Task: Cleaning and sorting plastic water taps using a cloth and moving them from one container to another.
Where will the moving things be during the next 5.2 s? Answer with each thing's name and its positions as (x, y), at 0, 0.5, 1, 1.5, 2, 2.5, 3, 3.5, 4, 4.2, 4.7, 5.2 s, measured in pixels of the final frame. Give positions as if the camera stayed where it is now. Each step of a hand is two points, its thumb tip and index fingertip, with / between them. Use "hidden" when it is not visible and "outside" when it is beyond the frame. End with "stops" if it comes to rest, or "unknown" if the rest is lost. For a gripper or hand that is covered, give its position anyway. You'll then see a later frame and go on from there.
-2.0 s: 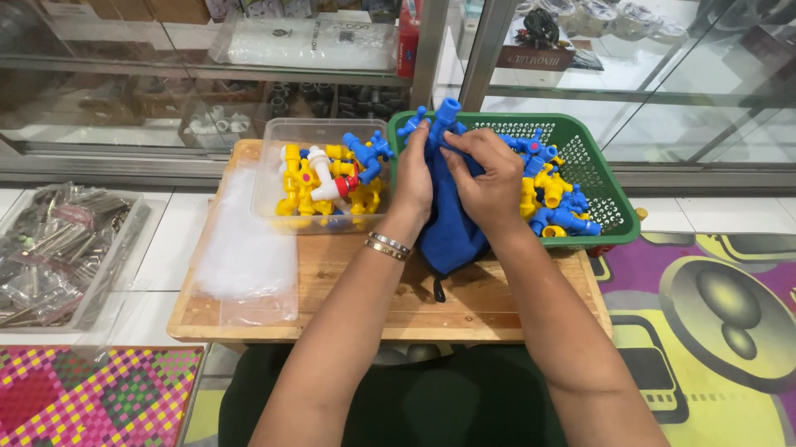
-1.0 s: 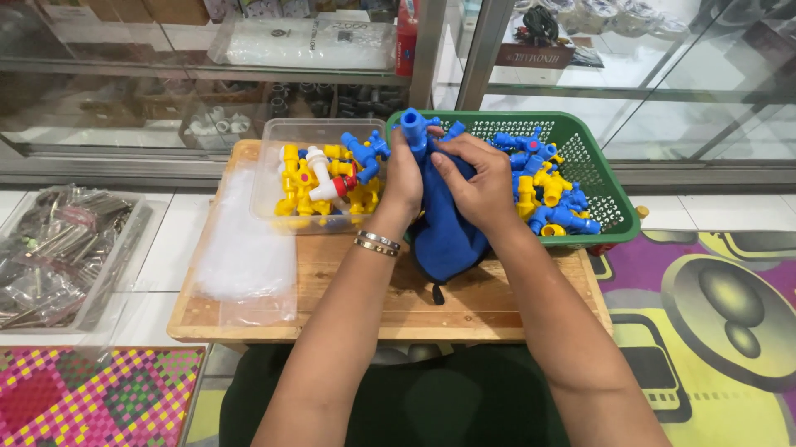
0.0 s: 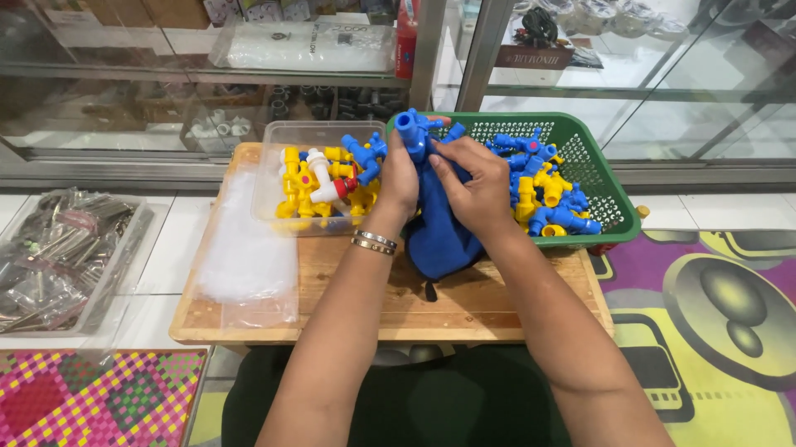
blue plastic water tap: (415, 134) (416, 135) (425, 140) (440, 148) (442, 163) (442, 147) (439, 133) (433, 129) (434, 131) (444, 133) (438, 130) (438, 125)
dark blue cleaning cloth: (440, 221) (439, 221) (442, 223) (497, 202) (506, 220) (497, 219) (459, 207) (446, 211) (448, 212) (455, 207) (454, 207) (448, 209)
left hand: (418, 109)/(457, 121) (417, 121)/(450, 122) (421, 129)/(455, 121) (430, 152)/(435, 127) (440, 179)/(444, 162) (448, 168)/(452, 130) (451, 138)/(443, 105) (445, 130)/(435, 100) (448, 132)/(437, 106) (459, 139)/(450, 113) (451, 133)/(443, 106) (442, 130)/(437, 94)
right hand: (431, 154)/(427, 145) (431, 155)/(430, 151) (437, 151)/(431, 147) (491, 132)/(485, 131) (470, 162)/(465, 167) (466, 162)/(472, 157) (455, 142)/(470, 133) (454, 146)/(448, 137) (458, 147)/(452, 136) (466, 142)/(461, 139) (461, 145)/(457, 132) (457, 142)/(452, 127)

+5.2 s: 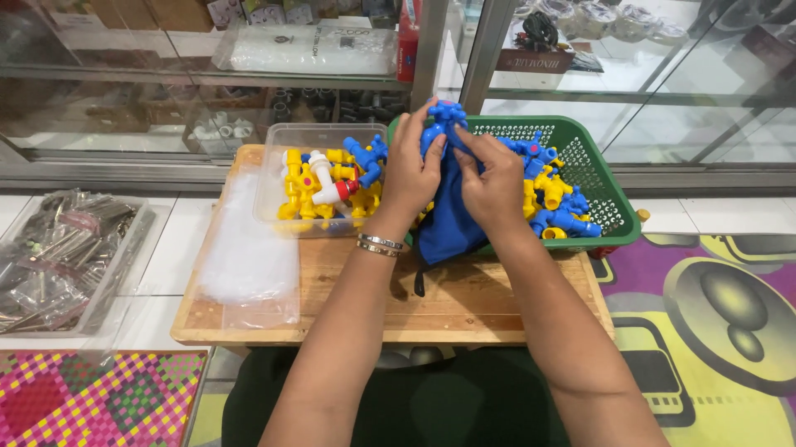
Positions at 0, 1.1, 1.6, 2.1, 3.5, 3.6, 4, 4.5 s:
blue plastic water tap: (439, 128) (443, 129) (446, 131) (450, 135) (437, 126) (441, 126) (442, 128) (426, 118)
left hand: (443, 133)/(439, 97) (437, 143)/(435, 135) (438, 145)/(438, 136) (449, 151)/(448, 143) (431, 140)/(430, 133) (435, 141)/(434, 135) (435, 140)/(436, 136) (426, 128)/(414, 124)

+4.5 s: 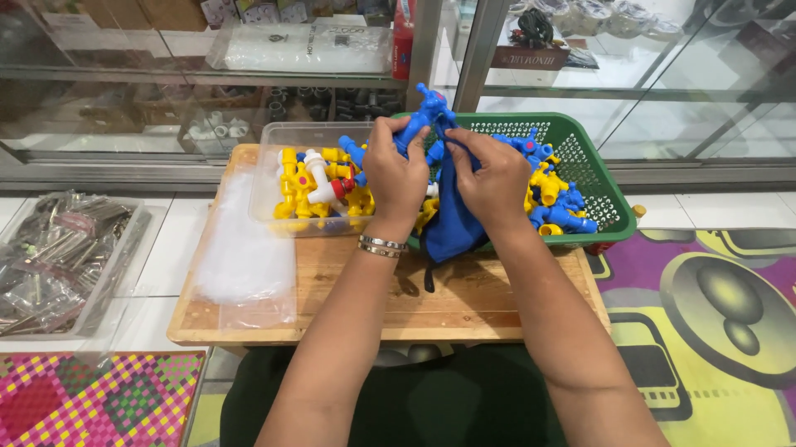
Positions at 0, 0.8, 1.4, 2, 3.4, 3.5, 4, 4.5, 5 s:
blue plastic water tap: (422, 118) (445, 130) (453, 133) (452, 133) (440, 129) (446, 135) (449, 139) (444, 135) (450, 139)
dark blue cleaning cloth: (453, 209) (458, 209) (464, 201) (486, 179) (454, 203) (460, 198) (469, 192) (462, 195) (480, 185)
left hand: (421, 128)/(409, 124) (448, 139)/(438, 139) (455, 141)/(448, 142) (458, 141)/(440, 134) (442, 133)/(438, 122) (448, 138)/(445, 124) (457, 143)/(454, 130) (448, 139)/(445, 124) (453, 144)/(452, 133)
right hand: (450, 142)/(446, 136) (469, 132)/(470, 127) (488, 125)/(487, 118) (533, 108)/(532, 103) (468, 130)/(470, 124) (485, 122)/(484, 116) (499, 117)/(497, 113) (480, 120)/(482, 114) (509, 113)/(509, 107)

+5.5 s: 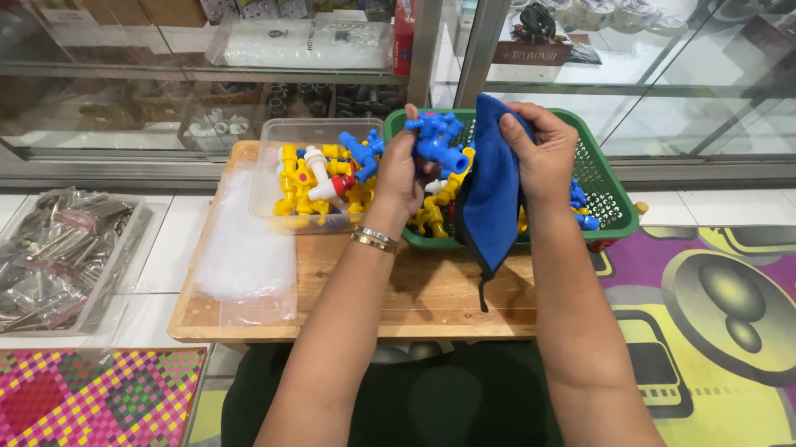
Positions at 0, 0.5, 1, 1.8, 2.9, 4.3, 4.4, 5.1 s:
blue plastic water tap: (434, 143) (453, 157) (451, 158) (446, 150) (422, 146) (425, 123) (436, 122) (437, 117)
dark blue cleaning cloth: (491, 186) (468, 201) (464, 203) (458, 201) (482, 180) (456, 194) (458, 196) (453, 203)
left hand: (420, 113)/(425, 134) (448, 123)/(455, 142) (450, 120)/(455, 149) (438, 113)/(442, 146) (425, 125)/(442, 151) (379, 120)/(430, 142) (394, 118)/(439, 145) (419, 115)/(440, 124)
right hand: (497, 116)/(503, 107) (483, 119)/(485, 114) (477, 120)/(481, 114) (470, 126)/(471, 116) (503, 107)/(509, 100) (474, 123)/(474, 117) (474, 120)/(475, 113) (460, 131)/(464, 122)

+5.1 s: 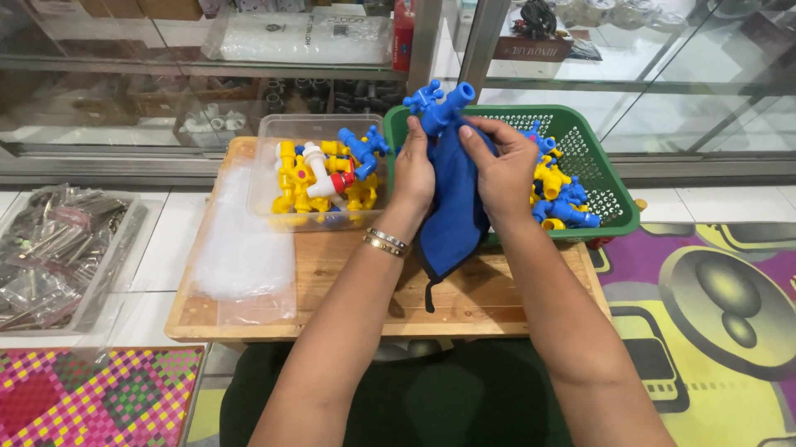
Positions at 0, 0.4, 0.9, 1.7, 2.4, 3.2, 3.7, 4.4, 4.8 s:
blue plastic water tap: (438, 113) (442, 111) (444, 104) (453, 107) (445, 111) (430, 111) (418, 117) (431, 118) (423, 124)
left hand: (419, 111)/(440, 120) (416, 113)/(428, 134) (423, 125)/(427, 114) (429, 127)/(437, 137) (409, 122)/(423, 123) (401, 121)/(426, 134) (399, 122)/(420, 132) (413, 122)/(437, 139) (418, 138)/(436, 135)
right hand: (461, 127)/(465, 118) (469, 125)/(474, 117) (445, 140)/(450, 120) (444, 140)/(439, 128) (447, 136)/(440, 133) (440, 139)/(432, 135) (432, 144)/(426, 142) (445, 137)/(441, 134) (451, 132)/(443, 129)

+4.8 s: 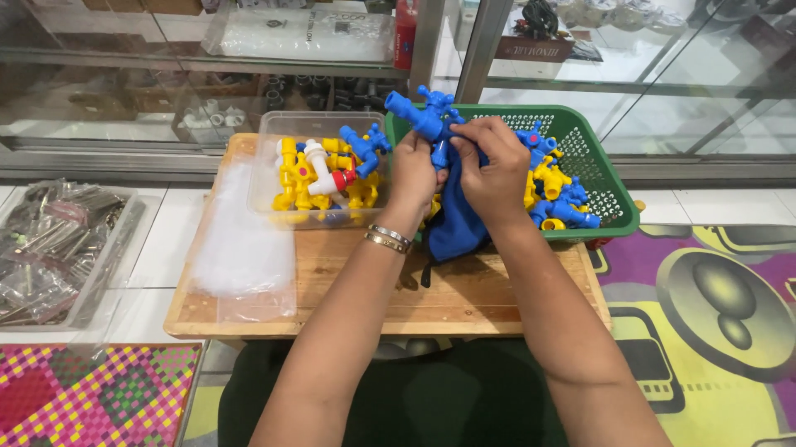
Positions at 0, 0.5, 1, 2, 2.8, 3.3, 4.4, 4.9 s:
left hand: (421, 137)/(439, 134) (423, 138)/(436, 133) (421, 136)/(432, 132) (412, 133)/(425, 129) (415, 133)/(429, 128) (408, 132)/(424, 130) (419, 129)/(427, 122) (405, 114)/(443, 122)
right hand: (456, 131)/(448, 128) (449, 138)/(447, 133) (446, 142)/(444, 135) (442, 146)/(445, 137) (437, 145)/(437, 140) (438, 145)/(440, 137) (452, 136)/(450, 129) (459, 134)/(454, 126)

